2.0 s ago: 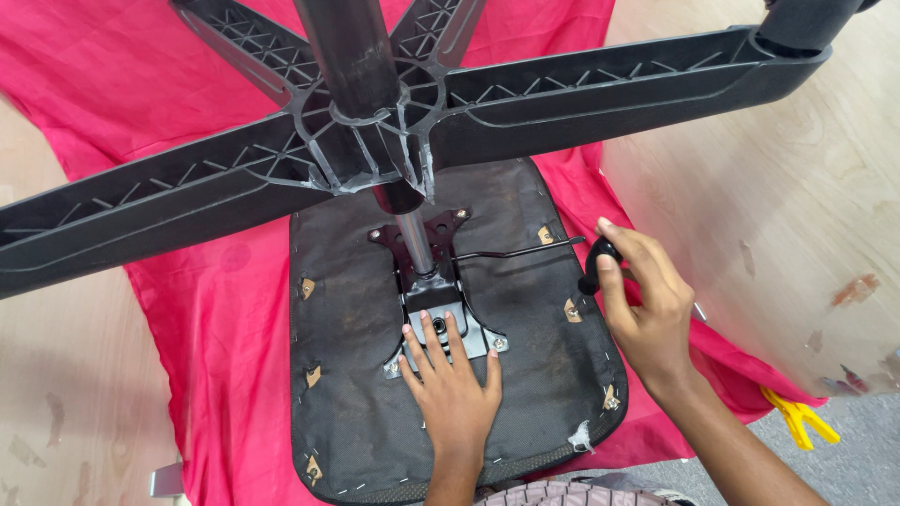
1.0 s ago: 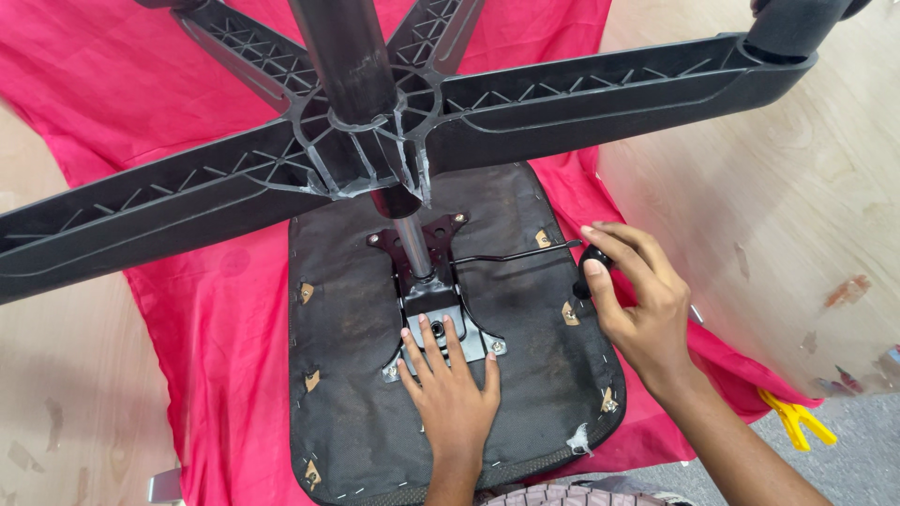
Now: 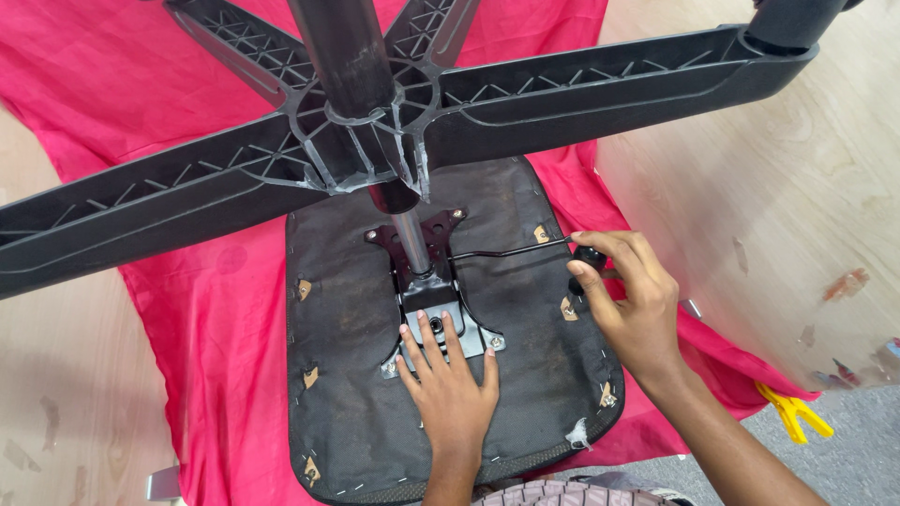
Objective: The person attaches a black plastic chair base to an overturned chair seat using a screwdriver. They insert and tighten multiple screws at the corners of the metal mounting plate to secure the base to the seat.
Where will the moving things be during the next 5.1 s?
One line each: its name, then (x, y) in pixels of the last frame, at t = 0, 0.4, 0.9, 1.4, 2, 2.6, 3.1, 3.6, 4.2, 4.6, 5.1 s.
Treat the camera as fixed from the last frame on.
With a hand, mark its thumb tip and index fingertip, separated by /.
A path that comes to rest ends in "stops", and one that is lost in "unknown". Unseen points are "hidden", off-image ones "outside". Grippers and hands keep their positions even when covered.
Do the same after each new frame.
black-handled screwdriver: (582, 273) (592, 266) (575, 254) (548, 302) (449, 358) (505, 355) (515, 359) (488, 335) (587, 242) (600, 227) (596, 233)
silver screw: hidden hidden hidden (464, 381) (464, 381) (464, 381) (463, 364) (461, 345) (513, 272) (542, 232) (542, 235)
silver screw: hidden hidden hidden (425, 417) (411, 377) hidden hidden hidden hidden hidden hidden
left hand: (486, 350)/(442, 316) (485, 351)/(441, 316) (487, 354)/(481, 342) (444, 418)/(417, 412) (417, 374)/(413, 370) (409, 381)/(401, 372) (417, 387)/(410, 380) (458, 360)/(454, 345) (412, 364)/(404, 350) stops
right hand: (572, 260)/(579, 236) (580, 247)/(602, 226) (578, 225)/(593, 200) (572, 222)/(555, 221) (435, 385)/(430, 368) (457, 368)/(459, 337) (470, 389)/(476, 359) (461, 352)/(472, 354) (532, 246)/(549, 242) (543, 235)/(567, 227) (545, 240)/(564, 242)

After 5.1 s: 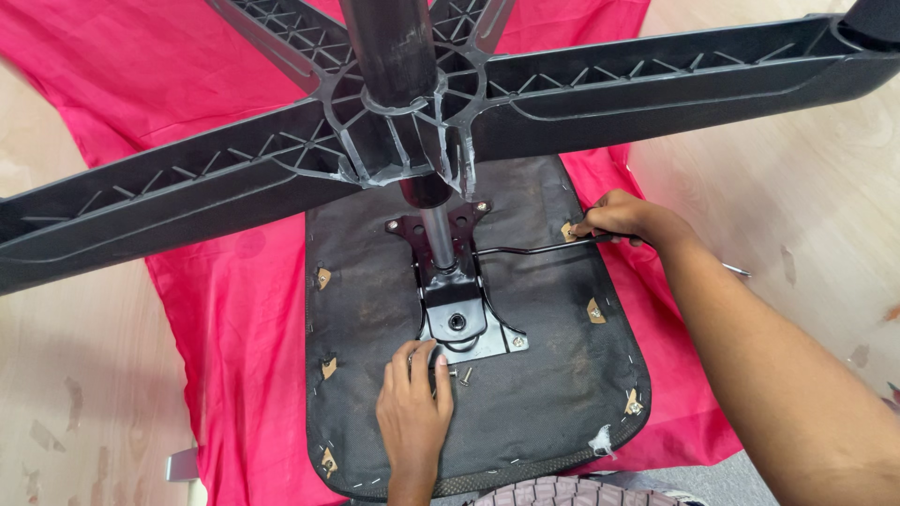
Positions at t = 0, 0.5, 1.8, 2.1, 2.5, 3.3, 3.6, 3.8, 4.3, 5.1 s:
black-handled screwdriver: (626, 231) (607, 222) (621, 217) (630, 212) (597, 213) (652, 212) (641, 198) (636, 195) (637, 191) (604, 186)
right hand: (572, 235)/(591, 238) (570, 229)/(579, 233) (569, 237)/(579, 224) (568, 209)/(599, 198) (576, 156)/(583, 142) (645, 192)/(678, 189) (636, 178)/(665, 167) (627, 174)/(655, 165) (627, 168)/(656, 161) (611, 160)/(614, 146)

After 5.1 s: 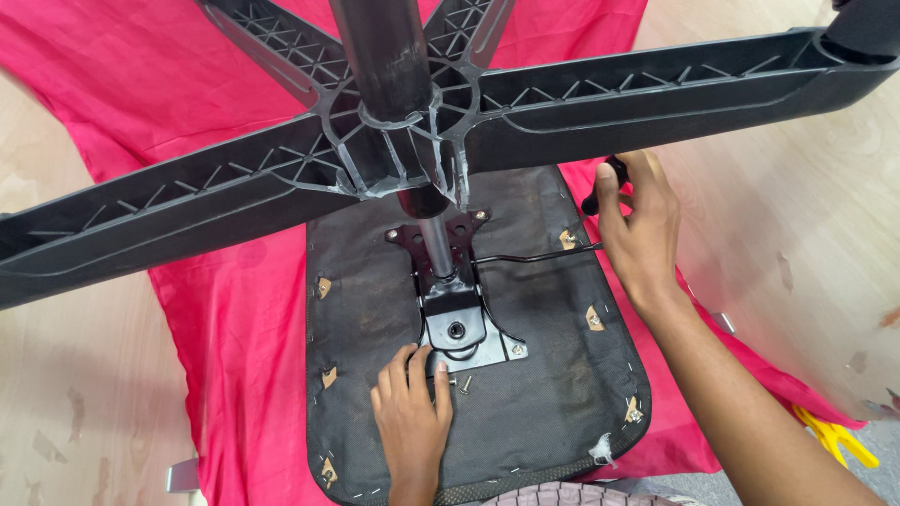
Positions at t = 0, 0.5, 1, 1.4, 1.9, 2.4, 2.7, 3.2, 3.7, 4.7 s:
black-handled screwdriver: (599, 193) (584, 191) (583, 193) (580, 196) (583, 190) (593, 192) (594, 193) (597, 190) (607, 191) (590, 188)
right hand: (605, 167)/(608, 153) (591, 171)/(600, 155) (586, 181)/(592, 164) (581, 181)/(587, 168) (589, 168)/(597, 157) (592, 173)/(602, 164) (592, 175)/(602, 163) (611, 174)/(611, 155) (624, 171)/(623, 158) (608, 158)/(611, 147)

